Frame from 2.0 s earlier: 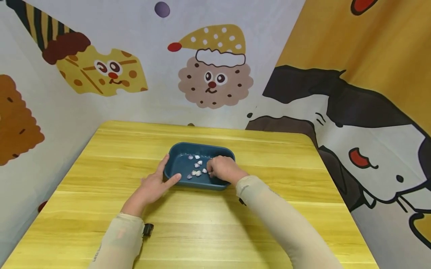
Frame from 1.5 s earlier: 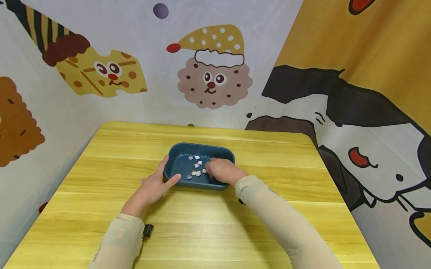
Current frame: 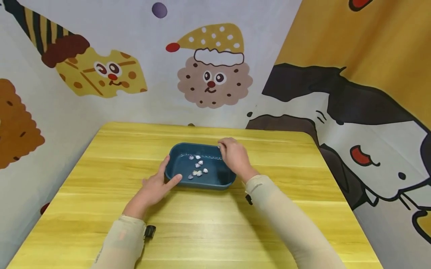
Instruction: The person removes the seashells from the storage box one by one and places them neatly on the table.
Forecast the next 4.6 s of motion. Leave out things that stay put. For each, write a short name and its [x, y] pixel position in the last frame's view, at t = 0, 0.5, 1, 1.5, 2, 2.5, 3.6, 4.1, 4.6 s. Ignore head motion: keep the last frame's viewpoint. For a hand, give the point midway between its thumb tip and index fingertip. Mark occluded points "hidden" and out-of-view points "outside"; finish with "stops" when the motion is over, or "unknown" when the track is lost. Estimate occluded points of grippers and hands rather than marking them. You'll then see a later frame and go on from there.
dark teal storage box: [201, 166] [201, 166] [201, 166] [201, 166] [201, 166] [201, 166] [183, 181] [190, 160] [187, 159]
small white seashell: [220, 144] [225, 146] [231, 148] [231, 148] [231, 148] [231, 148] [227, 148] [232, 161] [233, 159]
left hand: [175, 165] [174, 166] [175, 165] [175, 165] [175, 164] [175, 166] [150, 171] [158, 163] [161, 163]
right hand: [219, 146] [235, 150] [252, 151] [261, 150] unknown

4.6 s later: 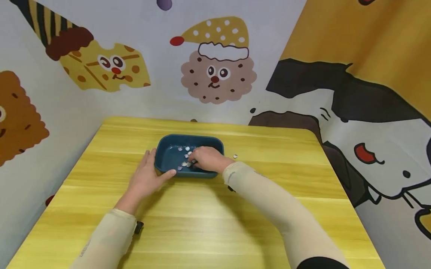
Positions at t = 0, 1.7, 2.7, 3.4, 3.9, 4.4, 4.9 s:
small white and lilac seashell: hidden [232, 143] [243, 156] stops
small white seashell: [209, 166] [209, 166] [250, 142] [249, 155] stops
right hand: [192, 165] [229, 145] [250, 144] [249, 156] [189, 155] [180, 166] [185, 158]

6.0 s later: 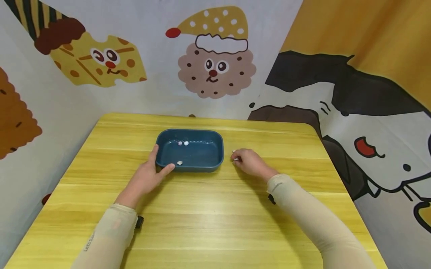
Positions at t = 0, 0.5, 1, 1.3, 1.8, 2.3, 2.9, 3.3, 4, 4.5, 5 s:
right hand: [234, 162] [240, 159] [247, 162] [246, 168] [241, 162] [237, 161] [235, 158] [208, 142] [183, 149] [189, 154] [198, 166]

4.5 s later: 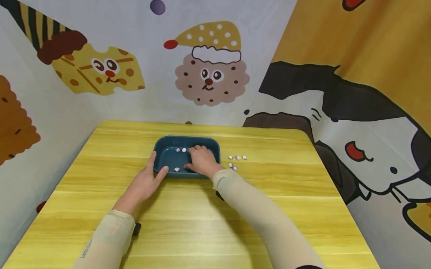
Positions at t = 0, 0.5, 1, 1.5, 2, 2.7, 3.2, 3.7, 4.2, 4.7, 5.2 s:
small white seashell: [177, 170] [177, 170] [177, 170] [177, 166] [177, 162] [213, 152] [213, 156] [211, 154] [231, 145] [225, 152] [239, 153]
right hand: [186, 159] [194, 171] [181, 171] [169, 169] [175, 162] [214, 150] [214, 154] [213, 152] [233, 143] [228, 151] [242, 152]

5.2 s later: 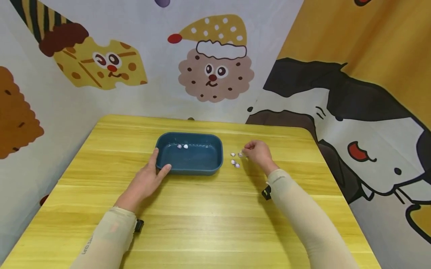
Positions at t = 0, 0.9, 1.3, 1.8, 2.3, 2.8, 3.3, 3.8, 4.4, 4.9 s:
small white seashell: [242, 151] [246, 165] stops
right hand: [245, 150] [248, 164] [247, 157] [213, 150] [202, 146] [189, 152] [187, 156] [191, 159] stops

